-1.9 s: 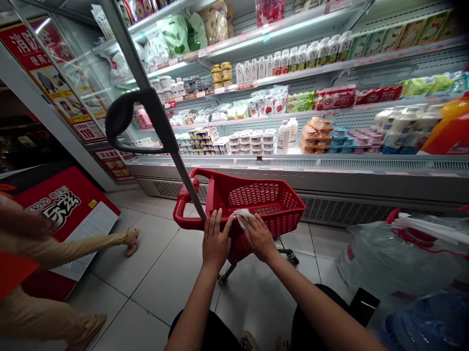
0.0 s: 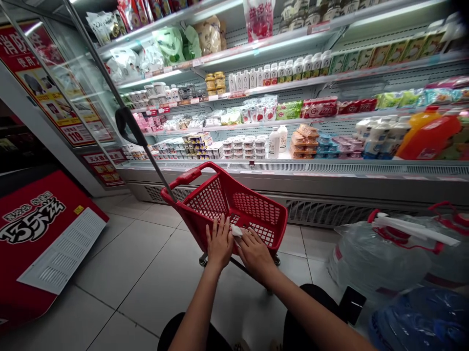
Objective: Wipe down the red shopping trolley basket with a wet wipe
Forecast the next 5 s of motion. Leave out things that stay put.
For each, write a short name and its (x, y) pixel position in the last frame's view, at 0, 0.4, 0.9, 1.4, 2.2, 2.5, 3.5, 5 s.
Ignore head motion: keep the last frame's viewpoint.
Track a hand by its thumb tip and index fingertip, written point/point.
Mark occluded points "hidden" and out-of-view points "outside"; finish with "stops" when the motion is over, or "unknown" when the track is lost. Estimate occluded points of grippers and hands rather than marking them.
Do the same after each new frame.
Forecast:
red shopping trolley: (231, 210) (227, 211) (223, 213) (220, 214) (216, 222) (216, 223) (214, 226) (218, 229)
white wet wipe: (237, 232) (257, 253) (270, 221) (246, 254) (241, 268) (237, 233) (224, 236) (252, 221)
left hand: (229, 232)/(230, 218) (236, 234)/(229, 220) (234, 243)/(233, 224) (224, 247)/(228, 228) (211, 252)/(211, 234) (214, 264)/(213, 244) (211, 266)/(200, 244) (245, 249)/(244, 228)
right hand: (240, 247)/(233, 231) (264, 272)/(252, 253) (273, 233)/(266, 222) (259, 266)/(243, 254) (257, 279)/(236, 272) (248, 242)/(234, 237) (231, 248)/(219, 241) (264, 233)/(250, 220)

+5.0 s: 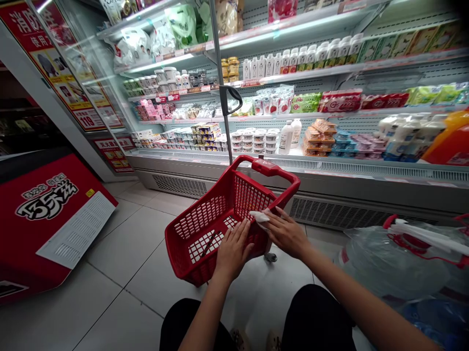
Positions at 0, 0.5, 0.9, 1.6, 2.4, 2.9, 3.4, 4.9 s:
red shopping trolley: (224, 222) (225, 223) (222, 223) (223, 225) (227, 218) (231, 216) (229, 216) (237, 207)
white wet wipe: (259, 216) (264, 210) (280, 191) (265, 206) (244, 225) (255, 210) (259, 204) (266, 227)
left hand: (250, 244)/(250, 223) (252, 244)/(252, 223) (252, 244)/(251, 223) (256, 245)/(254, 222) (227, 252)/(227, 232) (222, 257)/(221, 237) (222, 256)/(218, 236) (226, 249)/(227, 234)
right hand: (271, 229)/(257, 216) (275, 220)/(263, 207) (281, 209)/(276, 192) (268, 220)/(263, 202) (252, 238)/(241, 223) (259, 225)/(253, 210) (263, 220)/(253, 208) (270, 244)/(264, 227)

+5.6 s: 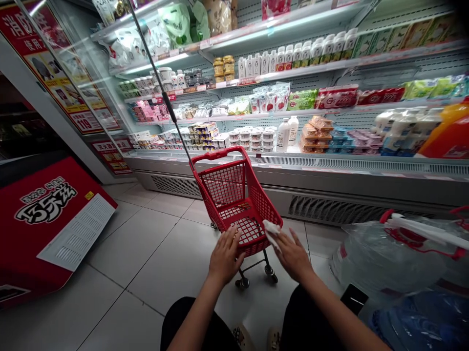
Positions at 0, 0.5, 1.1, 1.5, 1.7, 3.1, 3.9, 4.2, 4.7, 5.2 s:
red shopping trolley: (234, 203) (235, 203) (239, 205) (240, 207) (241, 209) (251, 207) (249, 207) (249, 209) (249, 208) (245, 206)
white wet wipe: (270, 229) (258, 239) (284, 228) (258, 226) (279, 226) (224, 209) (224, 213) (254, 212) (222, 215) (261, 209)
left hand: (240, 250)/(241, 230) (249, 248)/(246, 226) (242, 241)/(248, 218) (245, 242)/(249, 219) (220, 227)/(222, 206) (223, 226)/(215, 207) (221, 226)/(214, 209) (222, 230)/(213, 213) (222, 228)/(209, 211) (232, 230)/(228, 212)
right hand: (273, 246)/(265, 231) (264, 256)/(258, 237) (283, 243)/(283, 225) (264, 243)/(259, 223) (284, 245)/(278, 226) (229, 231)/(221, 210) (233, 232)/(225, 212) (259, 228)/(251, 211) (231, 236)/(222, 215) (263, 222)/(257, 209)

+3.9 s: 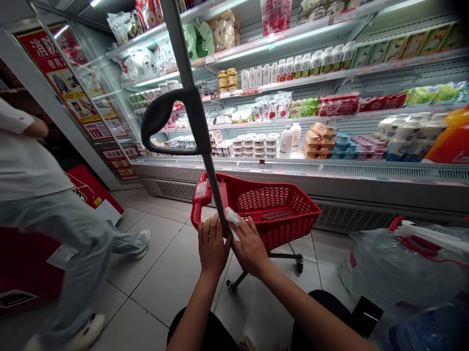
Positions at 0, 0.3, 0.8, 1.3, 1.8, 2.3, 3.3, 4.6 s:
red shopping trolley: (256, 213) (256, 215) (256, 214) (252, 211) (250, 211) (245, 212) (233, 210) (231, 212)
white wet wipe: (232, 218) (261, 218) (230, 221) (268, 215) (281, 214) (259, 222) (277, 227) (253, 217)
left hand: (229, 231)/(222, 214) (230, 236)/(221, 219) (229, 234)/(218, 216) (240, 236)/(236, 217) (243, 238)/(245, 220) (246, 235)/(246, 218) (250, 241)/(240, 224) (248, 260)/(241, 239)
right hand: (240, 237)/(232, 217) (267, 234)/(257, 217) (238, 242)/(230, 220) (270, 228)/(263, 215) (285, 227)/(277, 216) (265, 240)/(259, 221) (284, 241)/(272, 229) (259, 228)/(249, 219)

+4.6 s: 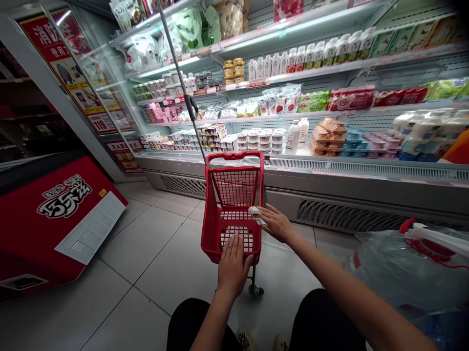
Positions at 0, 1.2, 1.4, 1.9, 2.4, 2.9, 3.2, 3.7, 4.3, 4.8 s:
white wet wipe: (256, 214) (229, 242) (257, 213) (253, 219) (262, 213) (273, 195) (282, 190) (246, 226) (261, 206) (264, 201)
left hand: (249, 256)/(243, 236) (232, 255)/(215, 235) (233, 256)/(219, 234) (246, 247)/(235, 226) (241, 247)/(233, 226) (244, 252)/(233, 228) (244, 253)/(234, 230) (245, 252)/(234, 230) (244, 248)/(236, 228) (233, 260)/(225, 235)
right hand: (262, 225)/(251, 215) (243, 254)/(228, 246) (266, 224)/(252, 214) (264, 229)/(250, 219) (275, 221)/(263, 209) (280, 209)/(272, 194) (288, 205)/(277, 193) (257, 239)/(245, 224) (270, 222)/(260, 206) (273, 214)/(261, 203)

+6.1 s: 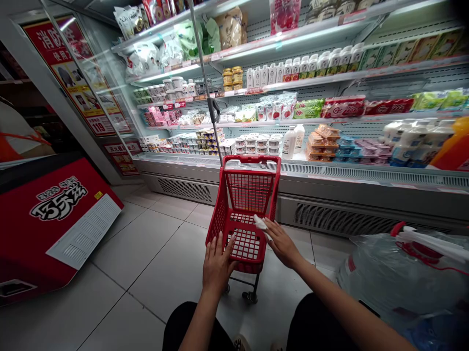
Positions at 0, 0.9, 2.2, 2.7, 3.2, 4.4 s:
red shopping trolley: (244, 213) (236, 209) (244, 213) (250, 216) (260, 215) (260, 216)
white wet wipe: (260, 223) (248, 241) (286, 231) (295, 223) (239, 213) (284, 219)
left hand: (232, 258)/(234, 237) (246, 265)/(243, 243) (241, 246)/(244, 222) (228, 236)/(229, 214) (228, 236)/(231, 214) (237, 240)/(244, 219)
right hand: (266, 237)/(258, 222) (254, 262)/(247, 243) (281, 248)/(282, 230) (291, 241)/(292, 224) (241, 232)/(238, 213) (284, 236)/(279, 218)

